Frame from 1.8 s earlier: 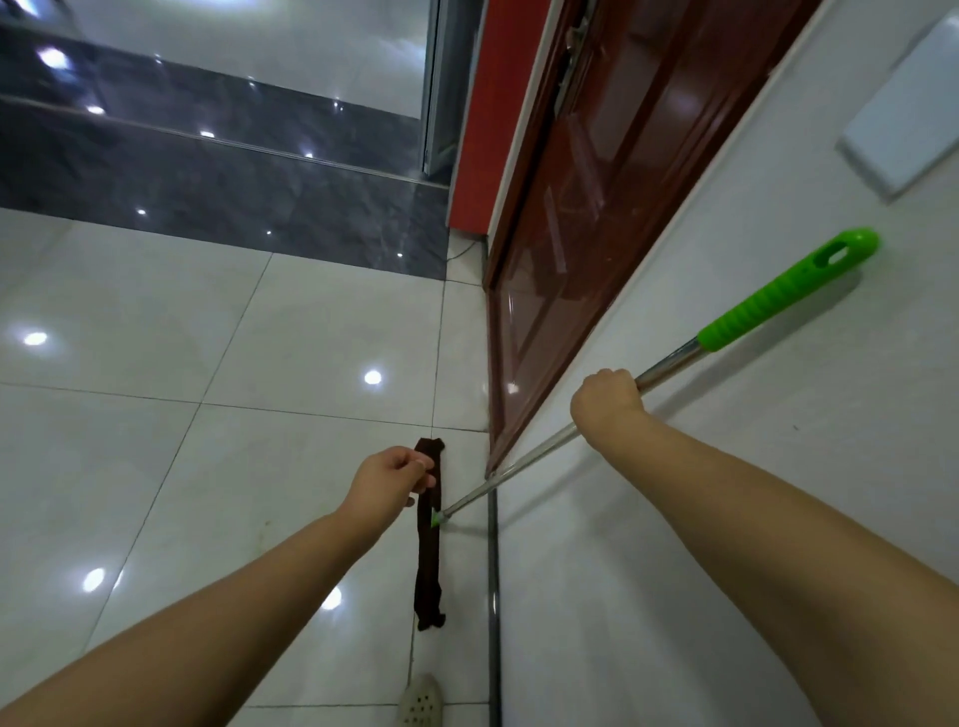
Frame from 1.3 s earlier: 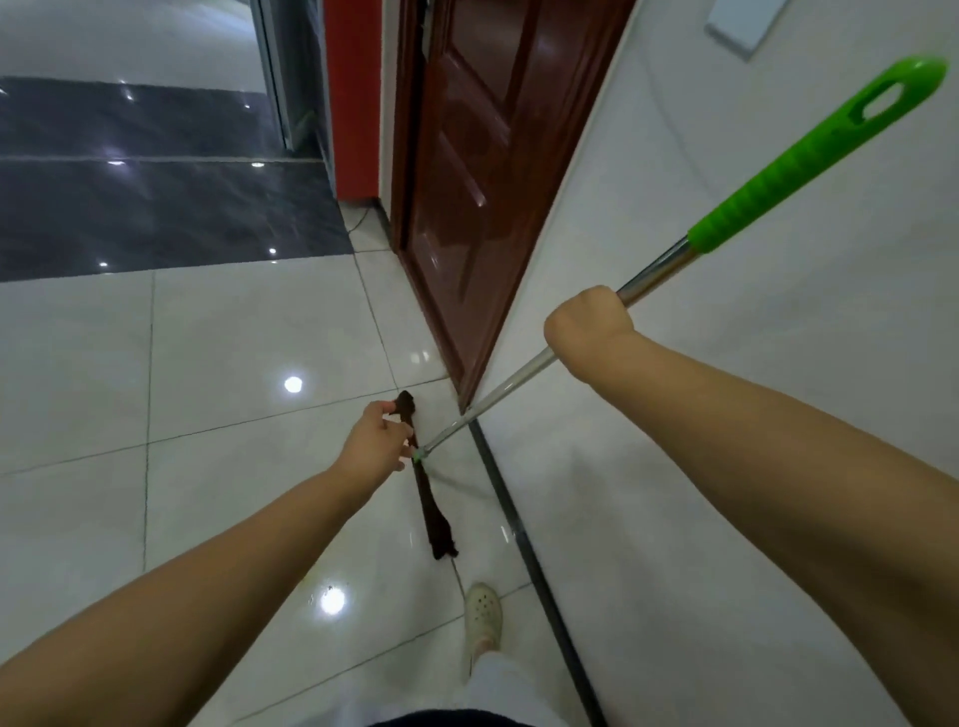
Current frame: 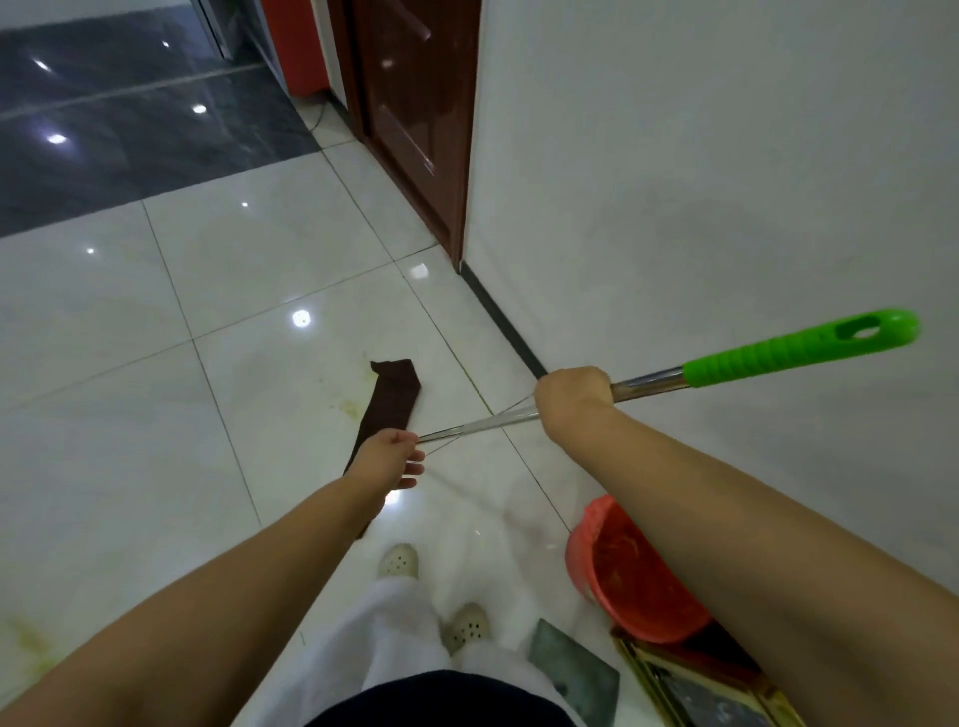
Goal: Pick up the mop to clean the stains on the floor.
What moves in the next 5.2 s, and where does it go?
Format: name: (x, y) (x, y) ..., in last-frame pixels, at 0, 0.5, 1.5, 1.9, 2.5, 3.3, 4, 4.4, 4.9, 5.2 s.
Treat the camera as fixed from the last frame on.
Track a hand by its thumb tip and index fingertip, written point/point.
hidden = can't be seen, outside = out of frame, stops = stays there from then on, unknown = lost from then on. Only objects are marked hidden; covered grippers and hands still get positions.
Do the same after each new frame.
flat mop with green grip and brown cloth head: (512, 417) (486, 501) (351, 593) outside outside outside (272, 497) (256, 432) (269, 469) (267, 470)
left hand: (409, 445)/(417, 441) (294, 473)/(307, 466) (367, 633)/(382, 610) outside outside outside (289, 479)/(283, 489) (274, 424)/(268, 431) (301, 466)/(291, 473) (301, 469)/(281, 471)
right hand: (573, 416)/(565, 414) (546, 525)/(545, 520) (375, 678)/(382, 655) outside outside outside (253, 505)/(237, 515) (242, 443)/(229, 442) (254, 485)/(234, 488) (254, 484)/(234, 486)

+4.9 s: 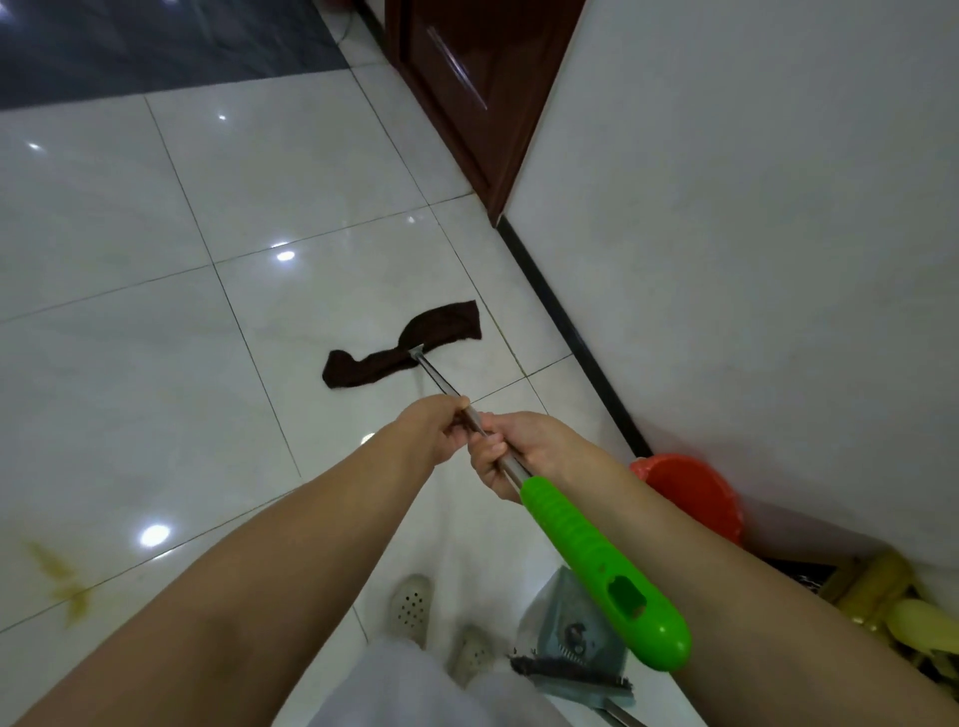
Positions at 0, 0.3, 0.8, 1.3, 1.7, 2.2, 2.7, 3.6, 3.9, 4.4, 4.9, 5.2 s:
flat mop with green grip and brown cloth head: (465, 408) (484, 408) (500, 347) (522, 346) (518, 280) (450, 196) (356, 121) (428, 159) (458, 234) (490, 398) (490, 470) (449, 400)
left hand: (468, 407)/(469, 414) (484, 410)/(481, 411) (493, 345)/(491, 351) (516, 346)/(521, 352) (509, 292)/(514, 293) (447, 213)/(450, 209) (359, 138)/(363, 134) (430, 172)/(431, 173) (458, 247)/(461, 252) (481, 395)/(483, 403) (491, 468)/(499, 469) (450, 402)/(458, 405)
right hand: (471, 422)/(469, 424) (494, 421)/(495, 421) (507, 360)/(512, 366) (529, 352)/(535, 351) (528, 282)/(536, 278) (458, 197)/(462, 186) (357, 124)/(355, 111) (432, 144)/(428, 144) (463, 228)/(459, 223) (494, 407)/(500, 408) (511, 490)/(525, 494) (461, 411)/(475, 408)

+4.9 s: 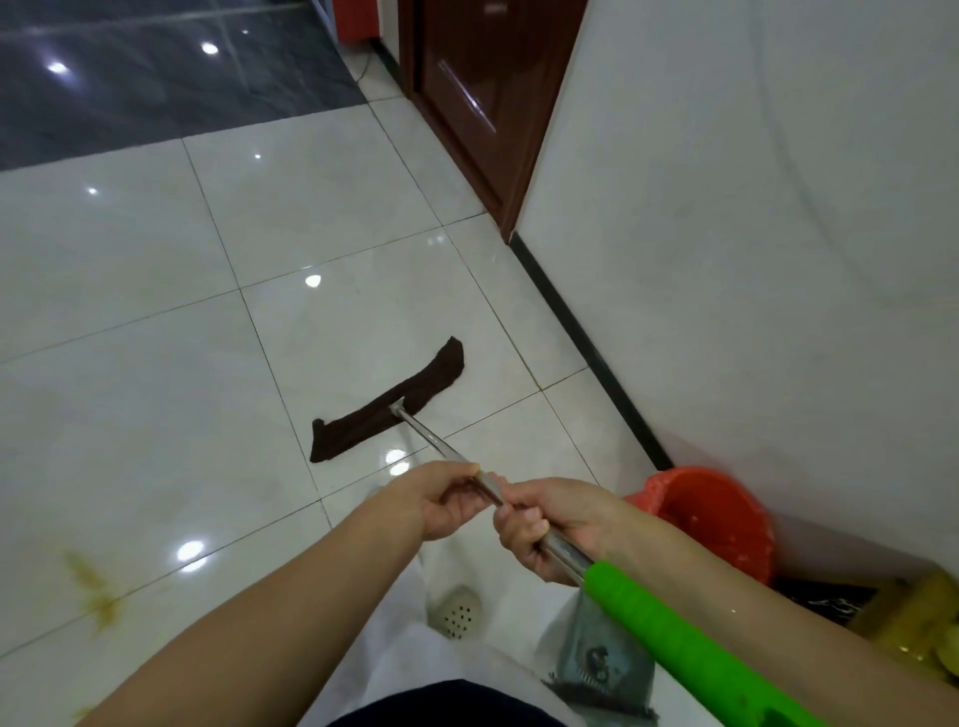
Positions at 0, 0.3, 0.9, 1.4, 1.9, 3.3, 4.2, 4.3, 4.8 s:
flat mop with green grip and brown cloth head: (474, 474) (435, 405) (345, 271) (383, 232) (547, 163) (409, 47) (340, 28) (339, 29) (312, 88)
left hand: (480, 474)/(487, 475) (441, 409)/(449, 411) (348, 284)/(356, 282) (373, 247)/(389, 248) (532, 186)/(543, 179) (401, 72)/(409, 60) (338, 63)/(339, 47) (336, 67)/(337, 48) (301, 128)/(304, 113)
right hand: (489, 493)/(501, 496) (443, 415)/(455, 411) (345, 273)/(355, 251) (386, 228)/(394, 211) (563, 149)/(567, 134) (420, 35)/(431, 15) (349, 5)/outside (350, 6)/outside (327, 57)/(321, 36)

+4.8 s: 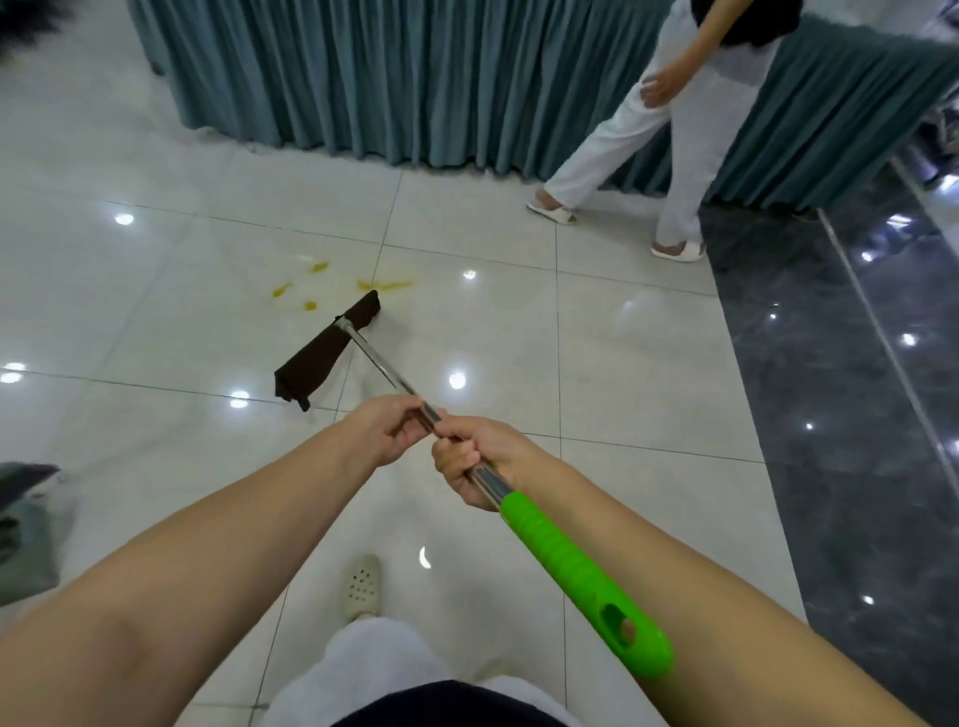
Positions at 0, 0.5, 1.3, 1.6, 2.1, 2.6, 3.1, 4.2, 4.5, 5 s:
flat mop with green grip and brown cloth head: (424, 411) (312, 304) (305, 253) (298, 196) (293, 145) (268, 118) (284, 133) (394, 229) (403, 234) (412, 197)
left hand: (420, 403)/(432, 410) (324, 309)/(328, 313) (317, 265)/(317, 262) (311, 219)/(307, 204) (305, 169)/(300, 161) (277, 141)/(272, 130) (294, 156)/(290, 148) (405, 252)/(403, 242) (412, 256)/(411, 244) (415, 220)/(418, 209)
right hand: (434, 431)/(441, 423) (299, 307)/(304, 298) (301, 244)/(296, 236) (295, 191)/(290, 177) (285, 136)/(276, 124) (258, 107)/(248, 95) (274, 124)/(266, 111) (385, 222)/(380, 210) (395, 233)/(388, 220) (409, 194)/(407, 182)

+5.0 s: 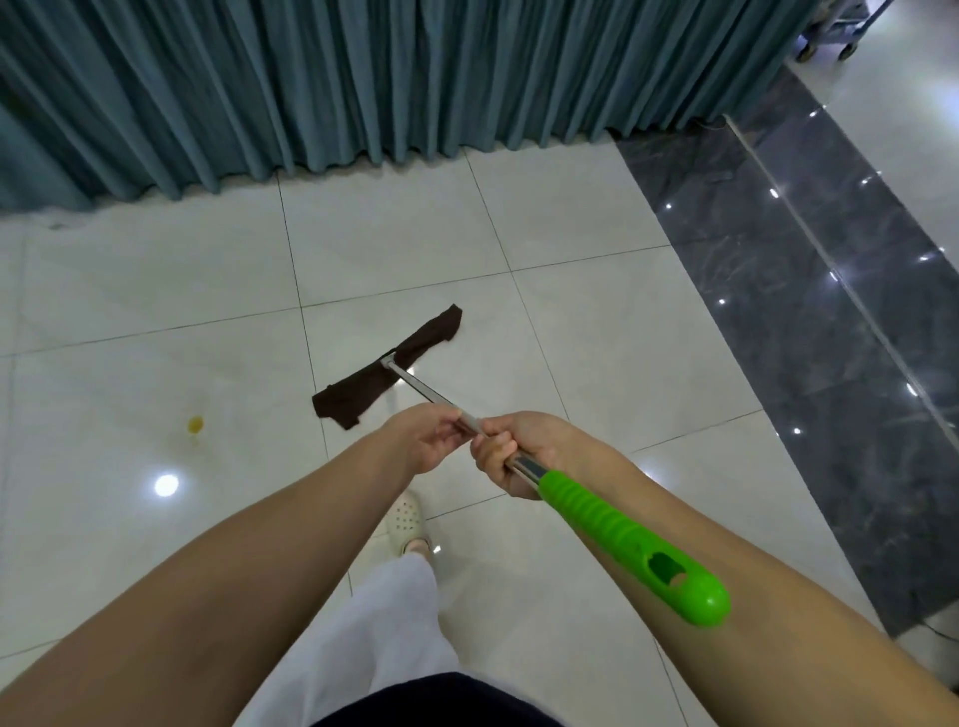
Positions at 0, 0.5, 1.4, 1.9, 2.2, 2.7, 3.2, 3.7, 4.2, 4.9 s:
flat mop with green grip and brown cloth head: (465, 420) (407, 276) (479, 198) (518, 254) (574, 325) (626, 336) (645, 259) (629, 214) (527, 223) (300, 271)
left hand: (460, 424)/(470, 422) (404, 294)/(411, 285) (471, 217)/(475, 211) (506, 267)/(511, 258) (558, 334)/(566, 324) (603, 348)/(617, 339) (626, 274)/(637, 265) (608, 236)/(619, 222) (513, 246)/(520, 233) (298, 291)/(300, 280)
right hand: (469, 431)/(479, 438) (405, 281)/(416, 273) (495, 198)/(507, 184) (538, 253)/(545, 245) (598, 326)/(602, 321) (655, 340)/(637, 332) (670, 255)/(670, 252) (648, 206)/(661, 193) (545, 216)/(556, 202) (320, 264)/(313, 250)

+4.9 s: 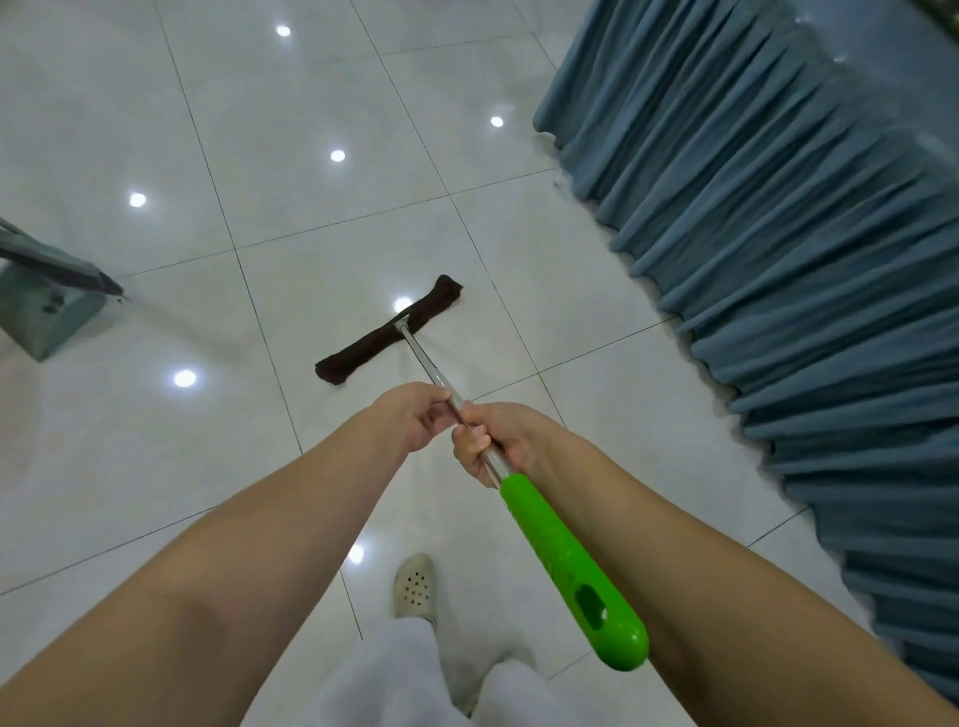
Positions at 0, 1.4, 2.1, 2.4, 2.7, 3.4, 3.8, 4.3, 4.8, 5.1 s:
flat mop with green grip and brown cloth head: (454, 402) (601, 456) (581, 424) (483, 339) (393, 260) (269, 197) (284, 235) (411, 350) (576, 465) (600, 514)
left hand: (448, 401)/(455, 402) (581, 451)/(592, 457) (566, 425)/(572, 427) (481, 346)/(488, 345) (393, 273)/(398, 269) (275, 214)/(275, 206) (289, 249)/(289, 241) (408, 353)/(415, 353) (559, 458)/(577, 464) (582, 503)/(593, 519)
right hand: (457, 423)/(461, 415) (604, 469)/(628, 472) (585, 441)/(588, 439) (481, 350)/(489, 344) (387, 270)/(396, 252) (261, 209)/(260, 194) (284, 248)/(280, 221) (414, 359)/(418, 347) (585, 481)/(607, 484) (600, 538)/(610, 546)

